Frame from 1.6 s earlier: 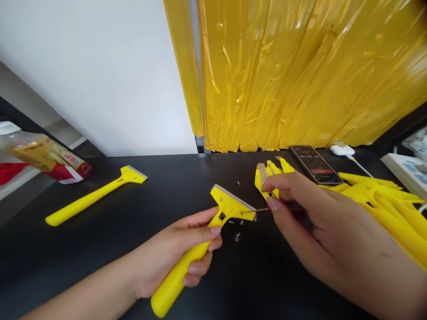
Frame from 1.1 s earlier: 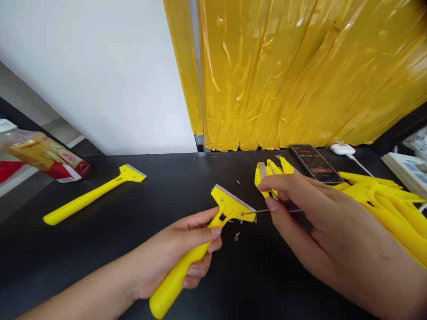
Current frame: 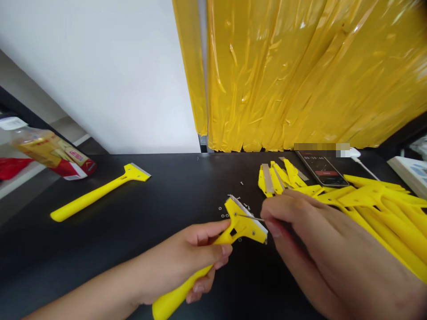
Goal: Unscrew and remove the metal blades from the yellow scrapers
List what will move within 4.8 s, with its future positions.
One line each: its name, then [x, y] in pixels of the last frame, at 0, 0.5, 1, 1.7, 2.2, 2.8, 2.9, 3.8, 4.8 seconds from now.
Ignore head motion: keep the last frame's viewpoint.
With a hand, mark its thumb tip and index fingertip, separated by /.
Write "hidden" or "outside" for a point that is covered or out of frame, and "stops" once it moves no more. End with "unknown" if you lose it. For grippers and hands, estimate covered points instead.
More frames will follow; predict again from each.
yellow scraper: [206, 263] [204, 263] [204, 264] [204, 264] [202, 260] [201, 256] [211, 237] [214, 219] [213, 213]
red-handled screwdriver: [280, 222] [279, 214] [281, 216] [279, 217] [316, 185] [296, 202] [292, 204] [254, 223] [264, 203]
metal scraper blade: [250, 214] [249, 214] [250, 215] [252, 216] [269, 234] [285, 215] [283, 214] [269, 199] [269, 199]
yellow plastic clamp plate: hidden hidden hidden hidden hidden hidden hidden [235, 210] [238, 201]
left hand: [237, 248]/[242, 242] [234, 248]/[243, 238] [235, 248]/[243, 233] [235, 247]/[243, 237] [232, 240]/[239, 228] [230, 237]/[237, 227] [225, 234]/[234, 223] [210, 230]/[217, 208] [210, 224]/[220, 201]
right hand: [279, 221]/[264, 220] [276, 220]/[260, 205] [276, 215]/[263, 203] [273, 217]/[265, 208] [298, 190]/[287, 178] [286, 204]/[292, 210] unknown

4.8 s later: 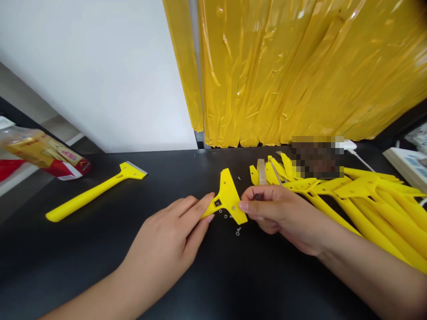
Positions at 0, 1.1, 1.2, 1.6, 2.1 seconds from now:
yellow scraper: [209, 209] [216, 217] [215, 216] [214, 212] [207, 213]
red-handled screwdriver: [259, 197] [257, 213] [256, 215] [305, 165] [288, 192]
yellow plastic clamp plate: [234, 196] [248, 229] [243, 216] [286, 160] [285, 162]
left hand: [207, 220]/[216, 198] [212, 226]/[222, 206] [211, 225]/[221, 205] [206, 222]/[224, 198] [202, 227]/[235, 211]
right hand: [236, 206]/[249, 212] [234, 218]/[249, 215] [236, 219]/[250, 218] [282, 169]/[286, 169] [260, 190]/[262, 184]

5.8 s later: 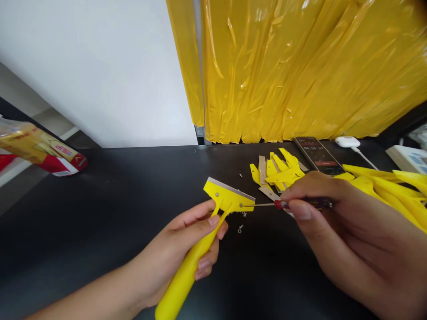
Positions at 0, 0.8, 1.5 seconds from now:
red-handled screwdriver: [288, 204] [277, 207] [279, 211]
right hand: [288, 205]/[284, 204] [279, 211]/[286, 227] [280, 219]/[262, 205]

